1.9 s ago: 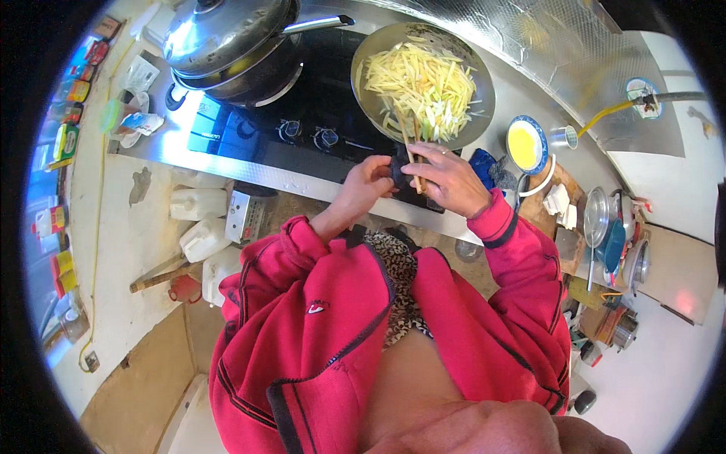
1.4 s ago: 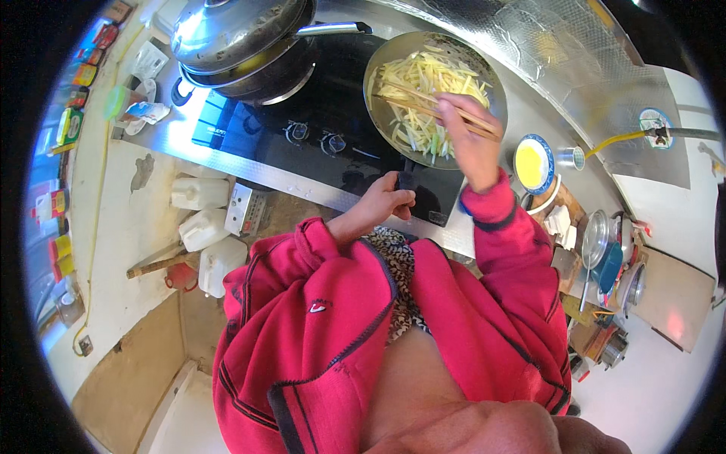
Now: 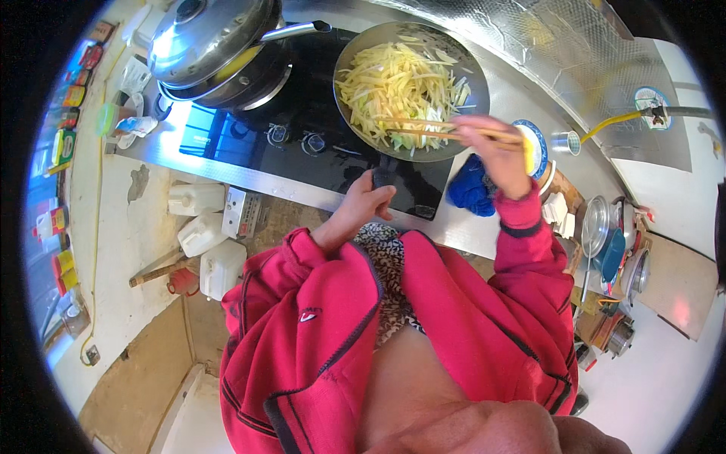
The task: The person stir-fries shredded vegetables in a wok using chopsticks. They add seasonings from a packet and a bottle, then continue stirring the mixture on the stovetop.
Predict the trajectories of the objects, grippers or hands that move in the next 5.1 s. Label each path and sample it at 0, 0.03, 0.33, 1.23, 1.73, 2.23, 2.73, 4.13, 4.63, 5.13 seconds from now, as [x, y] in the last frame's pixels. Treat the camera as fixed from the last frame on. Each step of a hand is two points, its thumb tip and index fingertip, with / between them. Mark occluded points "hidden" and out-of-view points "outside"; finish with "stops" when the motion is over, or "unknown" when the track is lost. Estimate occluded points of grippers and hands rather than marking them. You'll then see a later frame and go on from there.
pair of wooden chopsticks: [448, 131] [439, 131] [482, 110] [469, 99] [468, 80] [448, 111] [487, 101] [439, 117] [476, 97] [451, 115]
shredded vegetables: [402, 93] [404, 93] [416, 89] [413, 85] [404, 93] [404, 92] [404, 88] [406, 98] stops
left hand: [393, 188]/[386, 190] [393, 188]/[387, 189] [394, 189]/[388, 188] [394, 189]/[389, 187] [395, 189]/[389, 187] [395, 189]/[389, 187] [395, 189]/[389, 188] [391, 184]/[388, 191] [320, 192]/[322, 181] [113, 222]/[116, 218]
right hand: [468, 122]/[462, 113] [451, 127]/[444, 117] [503, 109]/[499, 102] [485, 103]/[480, 95] [486, 75]/[480, 73] [467, 116]/[461, 109] [500, 97]/[497, 91] [457, 113]/[449, 107] [501, 87]/[497, 81] [482, 129]/[488, 118]

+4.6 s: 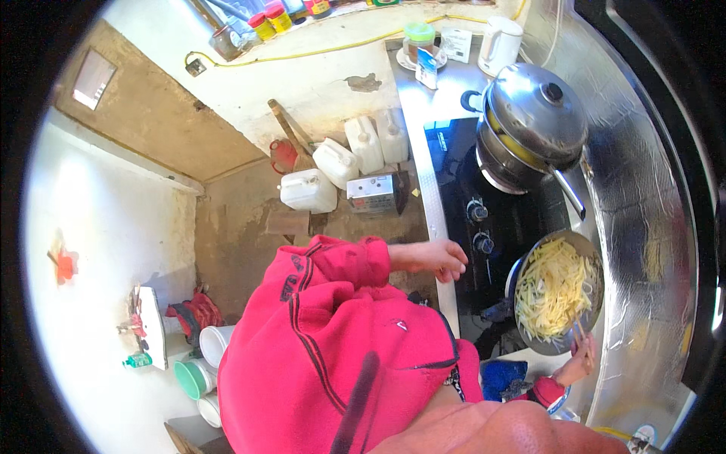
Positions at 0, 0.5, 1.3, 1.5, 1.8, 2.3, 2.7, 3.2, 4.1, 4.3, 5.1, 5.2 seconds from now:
pair of wooden chopsticks: [579, 331] [559, 324] [526, 311] [518, 308] stops
yellow and red seasoning can: [280, 20] [280, 20] [281, 28] [275, 29] [281, 23] [396, 109] [477, 233] [479, 267] [466, 246] [459, 255] [486, 245] [488, 245]
red plastic can lid: [275, 10] [275, 10] [278, 16] [275, 14] [279, 9] [403, 84] [502, 233] [504, 269] [484, 248] [486, 274] [515, 236] [516, 236]
small clear plastic spoon: hidden hidden hidden hidden hidden hidden hidden hidden hidden [448, 263] [481, 250] [482, 250]
left hand: [460, 268]/[463, 263] [337, 73]/[339, 75] [299, 23]/[279, 26] [314, 18]/[297, 16] [308, 14]/[293, 13] [393, 120]/[406, 90] [457, 257]/[492, 230] [455, 286]/[492, 257] [437, 276]/[487, 252] [422, 270]/[478, 260] [454, 267]/[505, 242] [456, 267]/[506, 242]
right hand: [590, 342]/[591, 337] [555, 351]/[564, 350] [530, 373]/[543, 369] [509, 418]/[523, 420] [524, 438]/[536, 448] [432, 157]/[450, 142] [467, 261]/[492, 245] [468, 286]/[493, 270] [454, 278]/[479, 268] [498, 293]/[511, 280] [475, 269]/[487, 262] [479, 269]/[488, 264]

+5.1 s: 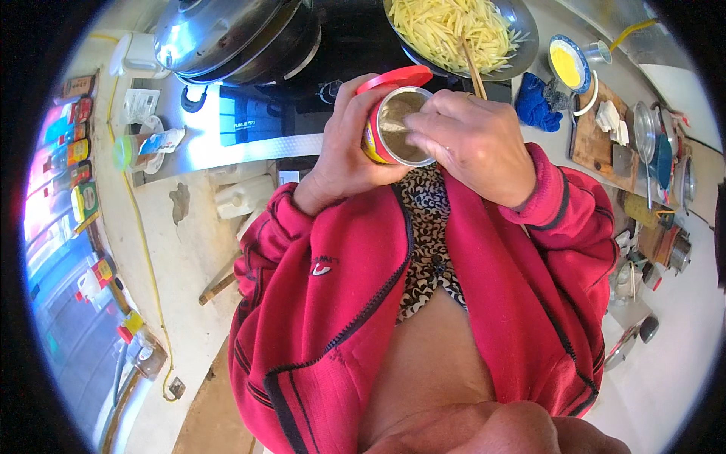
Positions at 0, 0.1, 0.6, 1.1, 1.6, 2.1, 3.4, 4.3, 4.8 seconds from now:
yellow and red seasoning can: [398, 128] [400, 127] [404, 118] [403, 111] [395, 111] [392, 110] [332, 162] [207, 252] [124, 306]
red plastic can lid: [395, 79] [394, 78] [389, 74] [387, 66] [382, 66] [377, 66] [288, 118] [187, 267] [115, 314]
small clear plastic spoon: [399, 126] [400, 124] [428, 106] [436, 90] outside outside hidden hidden hidden
left hand: [409, 157]/[393, 86] [410, 155]/[394, 84] [404, 145]/[389, 78] [407, 137]/[389, 71] [404, 139]/[379, 74] [402, 138]/[374, 75] [356, 185]/[297, 142] [208, 258]/[183, 237] [120, 293]/[119, 312]
right hand: [424, 140]/[419, 122] [426, 134]/[423, 120] [444, 108]/[459, 108] [469, 79]/[474, 87] [543, 3]/[544, 12] outside/[545, 0] [300, 129]/[283, 91] [196, 273]/[169, 264] [172, 250]/[155, 246]

